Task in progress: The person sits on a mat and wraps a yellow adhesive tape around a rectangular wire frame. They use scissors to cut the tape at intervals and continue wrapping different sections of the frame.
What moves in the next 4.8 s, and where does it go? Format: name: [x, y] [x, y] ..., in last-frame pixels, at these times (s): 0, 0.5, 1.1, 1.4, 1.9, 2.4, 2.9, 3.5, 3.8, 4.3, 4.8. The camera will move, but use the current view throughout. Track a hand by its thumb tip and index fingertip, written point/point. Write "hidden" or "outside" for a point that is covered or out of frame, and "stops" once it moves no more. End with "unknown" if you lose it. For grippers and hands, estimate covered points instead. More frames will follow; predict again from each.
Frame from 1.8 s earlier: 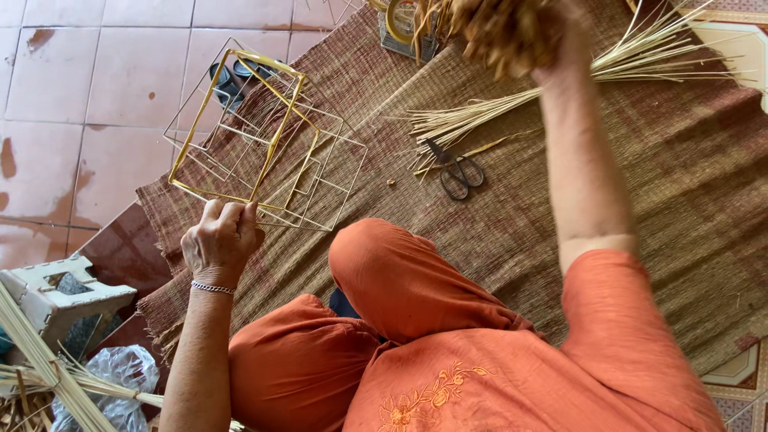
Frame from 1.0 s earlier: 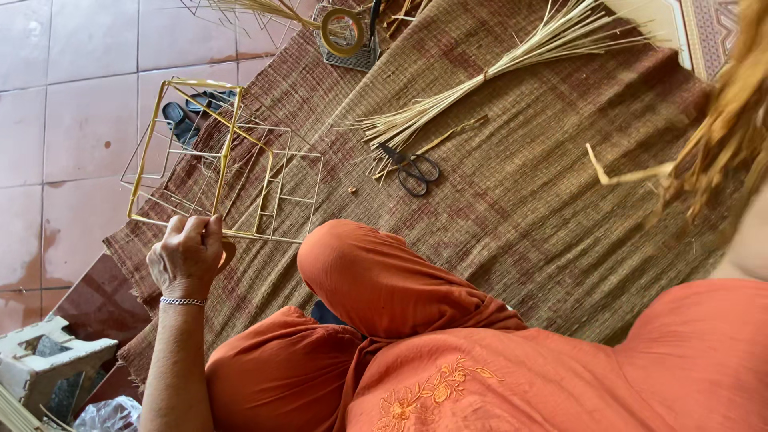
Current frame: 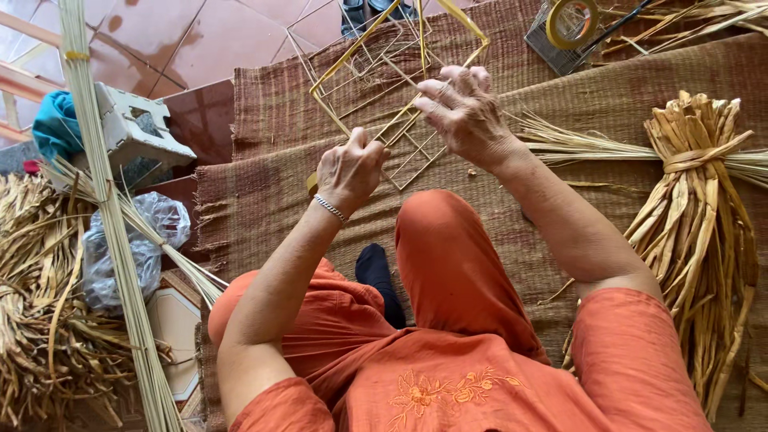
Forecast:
rectangular wire frame with yellow tape: [396, 78] [383, 89] [403, 96] [396, 91] [424, 73] [415, 95] [424, 105] [431, 107] [427, 103] [427, 100] [435, 113]
yellow tape roll: [316, 185] [331, 183] [349, 181] [357, 204] [368, 132] [441, 140] [349, 159] [307, 163] [288, 165] [289, 161] [303, 180]
left hand: [390, 155]/[374, 160] [372, 163]/[359, 157] [334, 188]/[343, 189] [350, 180]/[360, 193] [335, 125]/[359, 140] [426, 126]/[434, 133] [343, 137]/[345, 145] [346, 155]/[319, 158] [342, 153]/[343, 151] [344, 152]/[342, 147] [362, 172]/[356, 170]
right hand: [422, 117]/[420, 106] [398, 140]/[393, 125] [369, 164]/[370, 160] [367, 164]/[370, 160] [432, 62]/[435, 66] [517, 105]/[514, 109] [522, 116]/[522, 117] [526, 114]/[528, 117] [504, 118]/[504, 115] [486, 112]/[486, 112] [441, 145]/[436, 139]

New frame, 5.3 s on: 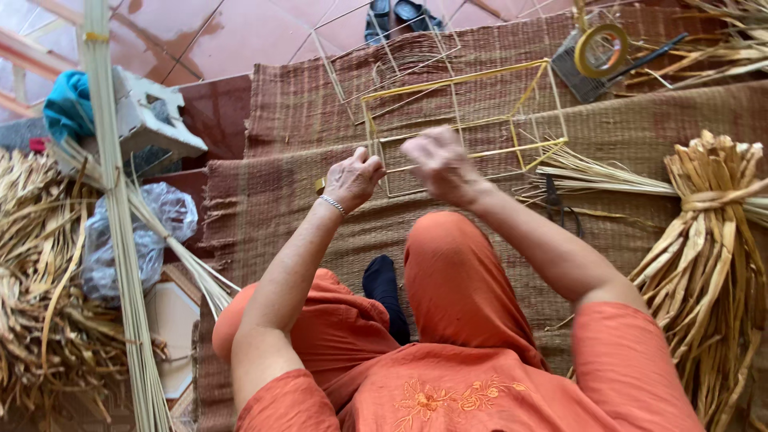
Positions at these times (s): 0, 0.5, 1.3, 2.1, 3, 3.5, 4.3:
rectangular wire frame with yellow tape: [462, 126] [467, 122] [472, 90] [465, 108] [462, 103] [462, 104] [454, 94]
yellow tape roll: [324, 186] [358, 184] [439, 85] [370, 126] [309, 120] [310, 129] [331, 159]
left hand: [385, 171]/[377, 169] [353, 191]/[350, 169] [391, 66]/[416, 67] [373, 98]/[373, 101] [372, 110]/[374, 106] [379, 117]/[371, 124] [410, 143]/[391, 142]
right hand: [408, 172]/[406, 155] [378, 175]/[383, 173] [488, 61]/[498, 72] [521, 131]/[538, 118] [520, 123]/[541, 113] [505, 124]/[507, 119] [455, 130]/[463, 109]

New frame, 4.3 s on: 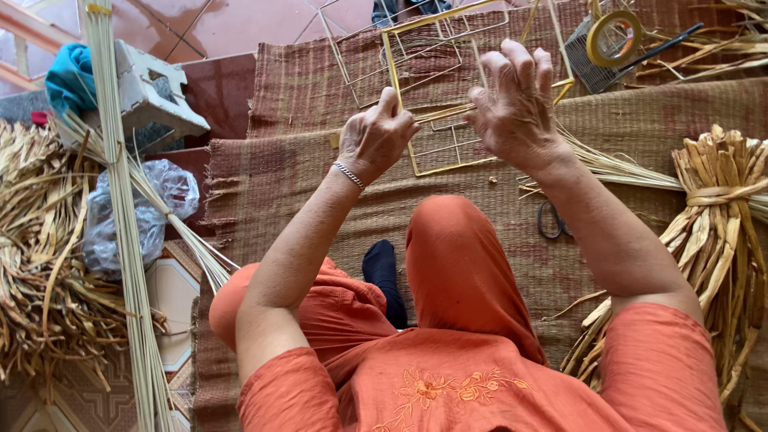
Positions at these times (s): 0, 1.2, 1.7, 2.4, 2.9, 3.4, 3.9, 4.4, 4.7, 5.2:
rectangular wire frame with yellow tape: [468, 78] [494, 70] [461, 94] [461, 109] [463, 110] [453, 107] [454, 110] [485, 92] stops
yellow tape roll: [338, 140] [405, 142] [493, 113] [384, 159] [347, 175] [315, 166] [314, 168] [360, 161] [366, 165] hidden
black scissors: [552, 216] [552, 216] [552, 216] [552, 216] [552, 216] [552, 216] [552, 216] [552, 216] [552, 216] [563, 199]
left hand: [420, 127]/[400, 126] [394, 136]/[396, 143] [469, 98]/[481, 103] [378, 138]/[381, 146] [374, 161]/[345, 167] [371, 155]/[369, 154] [373, 157]/[363, 159] [421, 148]/[420, 145] [420, 152]/[416, 152] [422, 148]/[416, 146]
right hand: [467, 115]/[476, 94] [433, 82]/[445, 92] [586, 83]/[581, 100] [564, 117]/[574, 114] [561, 115]/[573, 113] [524, 125]/[522, 123] [526, 134]/[545, 137] [520, 116]/[514, 115] [496, 117]/[502, 118] [550, 221]/[565, 209]

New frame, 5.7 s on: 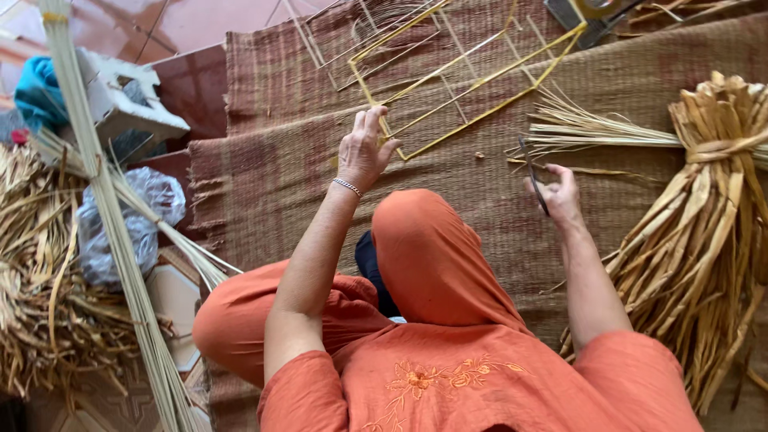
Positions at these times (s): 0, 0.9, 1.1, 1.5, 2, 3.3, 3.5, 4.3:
rectangular wire frame with yellow tape: [462, 70] [470, 69] [468, 69] [472, 73] [473, 65] [350, 90] [351, 94] [353, 98]
yellow tape roll: hidden [380, 173] [379, 174] [371, 191] hidden [405, 188] [418, 191] [423, 214]
black scissors: [535, 180] [413, 173] [407, 173] [414, 178] [525, 202] [498, 194] stops
left hand: [393, 143]/[385, 114] [389, 144]/[387, 146] [388, 144]/[388, 146] [387, 157]/[385, 158] [424, 149]/[418, 144] [404, 163]/[410, 161] [424, 169]/[427, 159] [431, 190]/[435, 189]
right hand: [528, 183]/[546, 166] [423, 178]/[415, 166] [418, 179]/[410, 163] [425, 188]/[421, 166] [517, 224]/[534, 196] [433, 155]/[426, 148] [437, 164]/[435, 155] [460, 93]/[462, 95]

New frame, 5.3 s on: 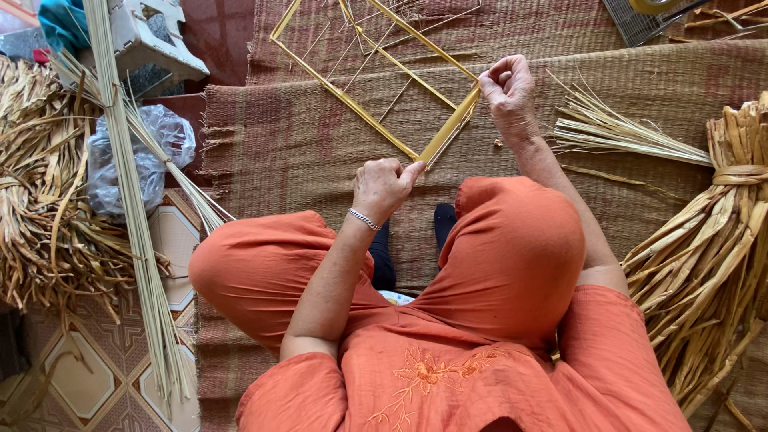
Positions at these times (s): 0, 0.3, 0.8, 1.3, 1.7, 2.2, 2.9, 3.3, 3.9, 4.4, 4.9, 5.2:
rectangular wire frame with yellow tape: [378, 66] [376, 65] [382, 60] [455, 44] [465, 53] [466, 69] [465, 65] [467, 66] [474, 73] [470, 67] [473, 36] [464, 36]
yellow tape roll: hidden hidden hidden hidden hidden [422, 166] [424, 155] [427, 163] [436, 168] [425, 173] [447, 130] [440, 87]
black scissors: [544, 190] [544, 190] [544, 190] [544, 190] [539, 203] [529, 188] [451, 149] [452, 154] [466, 171] [492, 187] [554, 190] [565, 206]
left hand: [423, 164]/[401, 180] [415, 161]/[394, 175] [432, 159]/[423, 157] [457, 126]/[447, 128] [451, 134]/[440, 104] [448, 136]/[439, 135] [437, 129]/[433, 129] [442, 131]/[440, 134] [450, 135]/[447, 139] [437, 143]/[434, 145] [466, 90]/[460, 91] [465, 17]/[456, 23]
right hand: [483, 77]/[494, 71] [482, 83]/[481, 83] [479, 101]/[476, 97] [531, 95]/[535, 80] [537, 218]/[551, 207] [532, 208]/[548, 189] [469, 174]/[464, 152] [469, 186]/[466, 159] [471, 179]/[467, 162] [491, 193]/[490, 176] [547, 198]/[568, 170] [518, 101]/[521, 86]

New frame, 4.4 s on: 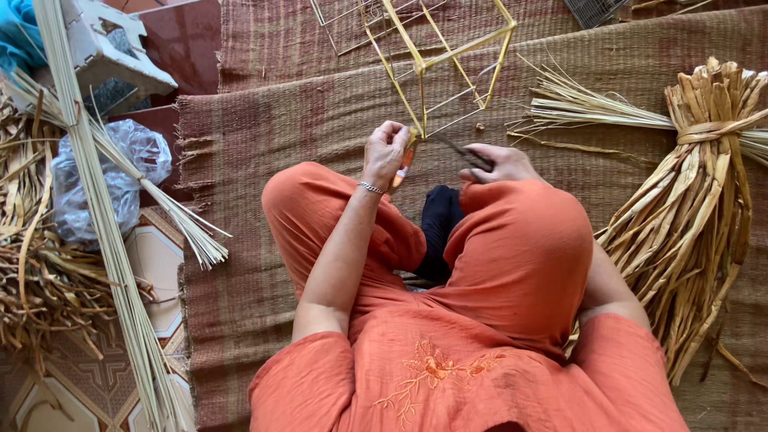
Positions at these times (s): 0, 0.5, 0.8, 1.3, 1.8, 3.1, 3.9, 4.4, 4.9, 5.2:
rectangular wire frame with yellow tape: [434, 54] [434, 21] [426, 21] [447, 43] [476, 40] [475, 39] [475, 39] [470, 39] [471, 45] [471, 49]
yellow tape roll: [403, 161] [420, 114] [408, 69] [384, 30] [433, 143] [472, 132] [480, 137] [459, 125] [437, 127] hidden
black scissors: [468, 155] [527, 163] [538, 165] [538, 165] [538, 165] [538, 165] [538, 165] [538, 165] [538, 165] hidden
left hand: [411, 130]/[408, 133] [433, 73]/[427, 75] outside/[416, 5] outside [443, 112]/[454, 106] [483, 131]/[484, 129] [458, 147]/[468, 136] [475, 124]/[476, 121] [460, 131]/[453, 125] [423, 105]/[393, 113]
right hand: [469, 171]/[465, 155] [522, 176]/[538, 146] [484, 80]/[485, 66] [535, 20]/[507, 34] [538, 61]/[545, 48] [556, 90]/[560, 98] [528, 121]/[529, 124] [537, 91]/[541, 95] [531, 92]/[550, 94] [527, 91]/[546, 92]

